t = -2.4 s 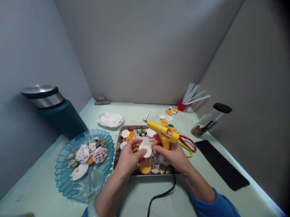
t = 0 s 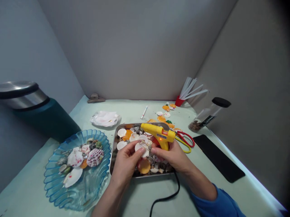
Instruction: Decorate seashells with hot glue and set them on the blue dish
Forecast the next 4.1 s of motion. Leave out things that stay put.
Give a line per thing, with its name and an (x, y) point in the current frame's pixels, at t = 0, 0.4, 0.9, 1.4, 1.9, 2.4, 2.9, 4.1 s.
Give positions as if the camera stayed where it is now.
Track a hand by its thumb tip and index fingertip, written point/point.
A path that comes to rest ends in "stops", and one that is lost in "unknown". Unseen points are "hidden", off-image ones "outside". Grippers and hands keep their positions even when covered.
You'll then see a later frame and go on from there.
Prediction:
yellow hot glue gun: (159, 133) (159, 132) (159, 133) (154, 144) (154, 145) (156, 142) (159, 135) (156, 144)
white seashell: (142, 149) (142, 150) (140, 149) (130, 146) (129, 146) (129, 145) (139, 150) (131, 146)
left hand: (147, 147)/(145, 143) (149, 148)/(146, 143) (146, 145)/(144, 146) (134, 140)/(133, 143) (134, 140)/(133, 142) (134, 140)/(133, 141) (143, 145)/(141, 145) (134, 141)/(133, 142)
right hand: (150, 149)/(151, 141) (150, 148)/(151, 141) (151, 146)/(151, 141) (150, 154)/(146, 147) (149, 155)/(147, 150) (150, 153)/(148, 146) (148, 147)/(149, 145) (149, 154)/(148, 150)

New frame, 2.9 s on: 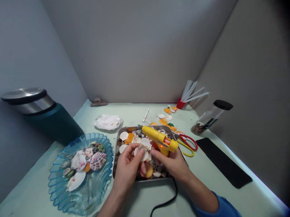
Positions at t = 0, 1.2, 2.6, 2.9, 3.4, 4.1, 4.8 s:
yellow hot glue gun: (160, 139) (158, 148) (157, 149) (157, 149) (162, 141) (161, 137) (161, 138)
white seashell: (141, 154) (134, 150) (131, 149) (132, 149) (134, 148) (144, 153) (144, 154)
left hand: (145, 148)/(143, 148) (136, 144)/(136, 146) (134, 144)/(134, 145) (135, 143)/(134, 145) (136, 145)/(135, 144) (147, 150)/(148, 150) (148, 150)/(147, 152)
right hand: (150, 151)/(151, 149) (151, 157)/(150, 154) (152, 156)/(154, 158) (152, 155)/(155, 158) (154, 150)/(153, 147) (150, 152)/(154, 147) (151, 149)/(153, 146)

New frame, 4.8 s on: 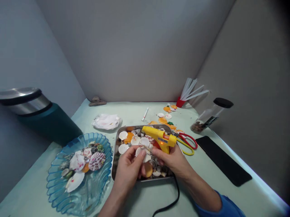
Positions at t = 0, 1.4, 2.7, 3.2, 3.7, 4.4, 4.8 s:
yellow hot glue gun: (160, 137) (155, 150) (155, 150) (155, 150) (155, 150) (155, 151) (154, 152)
white seashell: (143, 154) (130, 149) (130, 149) (131, 149) (126, 147) stops
left hand: (147, 149)/(146, 152) (132, 143)/(133, 145) (133, 144)/(133, 145) (134, 144)/(134, 145) (129, 142)/(129, 143) (128, 142)/(127, 144) (128, 141)/(126, 143)
right hand: (150, 149)/(152, 146) (150, 157)/(151, 159) (151, 157)/(152, 159) (150, 157)/(152, 160) (151, 156)/(152, 158) (151, 156)/(153, 160) (150, 158)/(153, 161)

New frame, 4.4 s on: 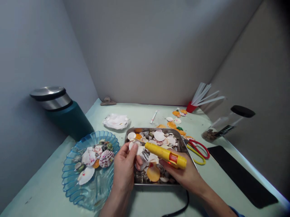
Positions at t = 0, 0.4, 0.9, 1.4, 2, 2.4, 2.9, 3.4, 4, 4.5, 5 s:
white seashell: (135, 148) (135, 148) (134, 148) (131, 147) (133, 148) (134, 149) (136, 148) (136, 149) (138, 149) (140, 150) (141, 150)
left hand: (139, 144)/(137, 145) (139, 143)/(136, 144) (138, 142)/(136, 144) (135, 141)/(133, 143) (137, 142)/(134, 145) (138, 143)/(136, 145) (139, 143)/(137, 146) (141, 144)/(138, 146) (142, 144)/(140, 146) (143, 145)/(141, 147) (144, 146)/(143, 148)

